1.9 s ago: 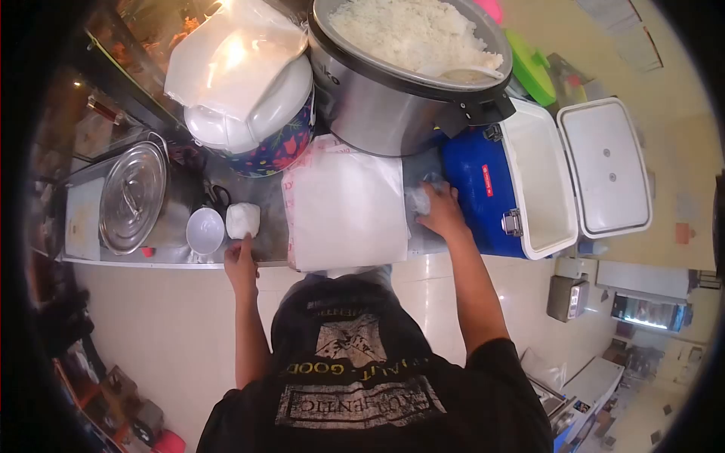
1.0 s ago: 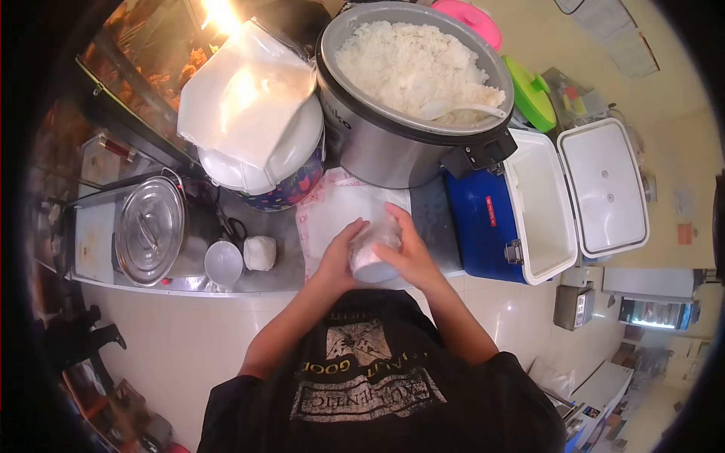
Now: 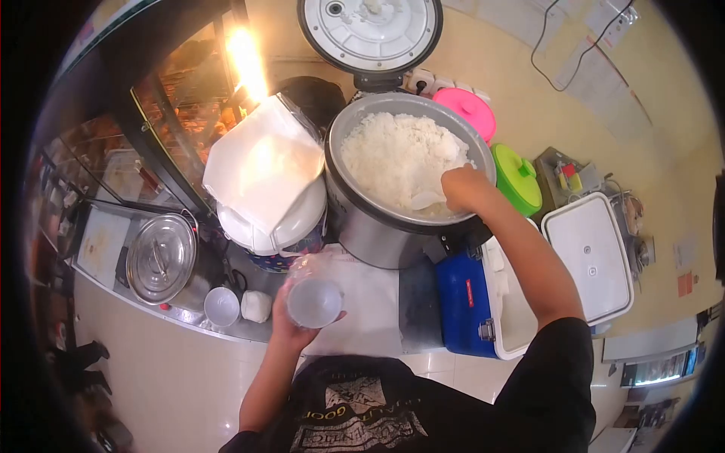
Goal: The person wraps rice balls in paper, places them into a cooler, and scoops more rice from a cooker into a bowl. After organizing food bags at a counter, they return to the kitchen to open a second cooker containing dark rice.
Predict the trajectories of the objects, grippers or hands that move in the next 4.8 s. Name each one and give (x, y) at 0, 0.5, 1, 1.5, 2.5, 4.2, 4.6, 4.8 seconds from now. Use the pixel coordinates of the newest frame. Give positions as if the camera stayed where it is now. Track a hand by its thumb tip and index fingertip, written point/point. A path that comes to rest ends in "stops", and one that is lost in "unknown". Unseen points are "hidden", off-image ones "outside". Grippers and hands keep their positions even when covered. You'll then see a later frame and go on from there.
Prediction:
small plastic-lined bowl: (314, 302) (279, 308) (270, 327) (356, 165) (360, 248) (257, 153) stops
white rice paddle: (433, 198) (392, 169) (391, 180) (415, 180) (423, 181) hidden hidden hidden
left hand: (282, 278)/(316, 270) (241, 300)/(272, 284) (234, 321)/(266, 301) (333, 128)/(344, 135) (313, 230)/(334, 210) outside unknown
right hand: (455, 197)/(454, 193) (409, 173)/(403, 168) (403, 180)/(399, 180) (436, 182)/(436, 179) (448, 181)/(442, 164) (514, 395)/(507, 386) unknown

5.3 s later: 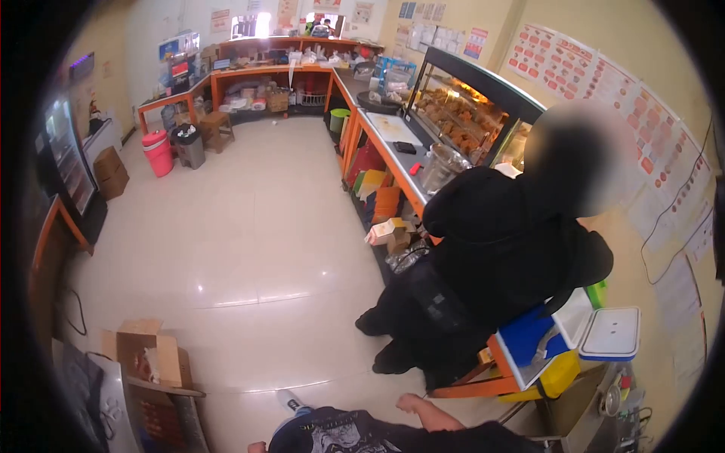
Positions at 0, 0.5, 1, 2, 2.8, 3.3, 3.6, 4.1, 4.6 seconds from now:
stack of white wrapping papers: (506, 170) (506, 170) (506, 170) (513, 181) (487, 242) (490, 226) (491, 215) (489, 221) (487, 224)
left hand: (268, 444)/(266, 442) (238, 358)/(240, 360) (267, 258)/(266, 262) (348, 181)/(347, 184) (404, 151)/(403, 153) unknown
right hand: (396, 408)/(400, 409) (308, 294)/(310, 293) (344, 205)/(345, 206) (505, 187)/(513, 181) (465, 235)/(476, 238) unknown

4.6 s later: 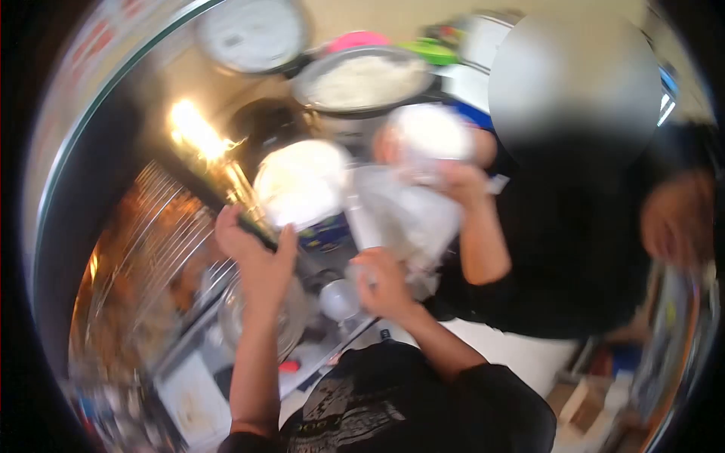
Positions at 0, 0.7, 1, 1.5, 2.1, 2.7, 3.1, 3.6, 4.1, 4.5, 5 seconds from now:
left hand: (275, 225)/(234, 202) (318, 177)/(290, 163) (342, 192)/(321, 178) outside outside outside outside outside unknown
right hand: (364, 274)/(357, 263) (397, 323)/(396, 310) (373, 312)/(367, 302) outside outside unknown

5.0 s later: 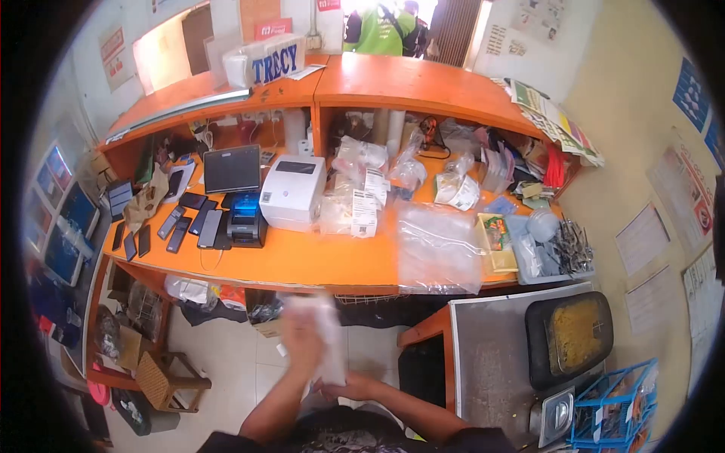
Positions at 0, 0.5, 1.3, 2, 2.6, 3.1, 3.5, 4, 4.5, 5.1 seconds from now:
long white label paper strip: (323, 337) (244, 389) outside (114, 414) (119, 402) (119, 402) hidden hidden hidden hidden
left hand: (303, 316)/(302, 310) outside/(208, 450) unknown
right hand: (326, 396)/(318, 384) (209, 410)/(196, 416) unknown

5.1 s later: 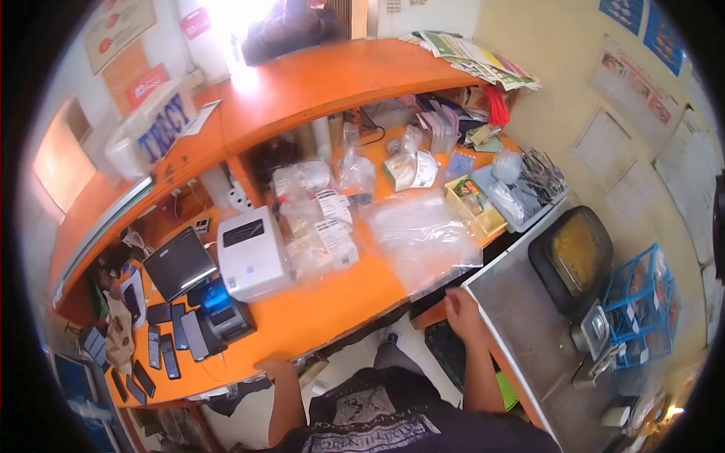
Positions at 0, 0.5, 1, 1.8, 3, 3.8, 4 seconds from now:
bagged orange food box: (356, 172) (356, 172) (362, 178) (368, 187) stops
bagged green and white food box: (410, 169) (410, 169) (410, 169) (410, 165) (427, 209) (423, 209) (420, 210)
left hand: (253, 360)/(265, 353) (250, 365)/(255, 350) (252, 372)/(255, 365) (255, 370)/(259, 365) (252, 373)/(257, 372) (251, 365)/(255, 350) (253, 359)/(257, 345)
right hand: (449, 297)/(451, 293) (392, 155)/(389, 146) (356, 195)/(355, 190) (390, 167)/(393, 144) (429, 172)/(429, 163) (397, 231)/(401, 199) (390, 233)/(399, 202)

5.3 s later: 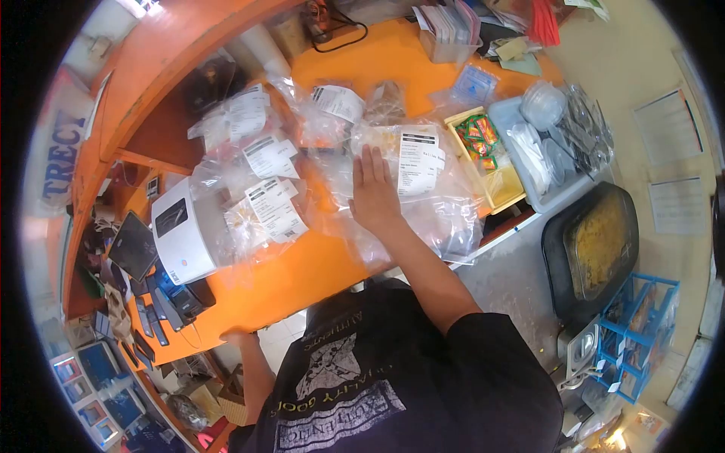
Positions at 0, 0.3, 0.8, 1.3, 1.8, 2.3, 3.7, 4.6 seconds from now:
bagged food box with receipt label: (264, 214) (264, 214) (264, 214) (264, 214) (264, 214) (264, 214) (267, 218) outside
left hand: (218, 324)/(225, 304) (218, 324)/(225, 305) (218, 330)/(225, 310) (219, 332)/(224, 313) (218, 334)/(226, 321) (219, 333)/(221, 315) (224, 329)/(226, 320) (230, 328)/(243, 328)
right hand: (354, 194)/(362, 156) (355, 194)/(361, 156) (354, 195)/(361, 157) (351, 198)/(357, 156) (351, 199)/(355, 157) (294, 217)/(288, 191) (247, 241)/(249, 235) unknown

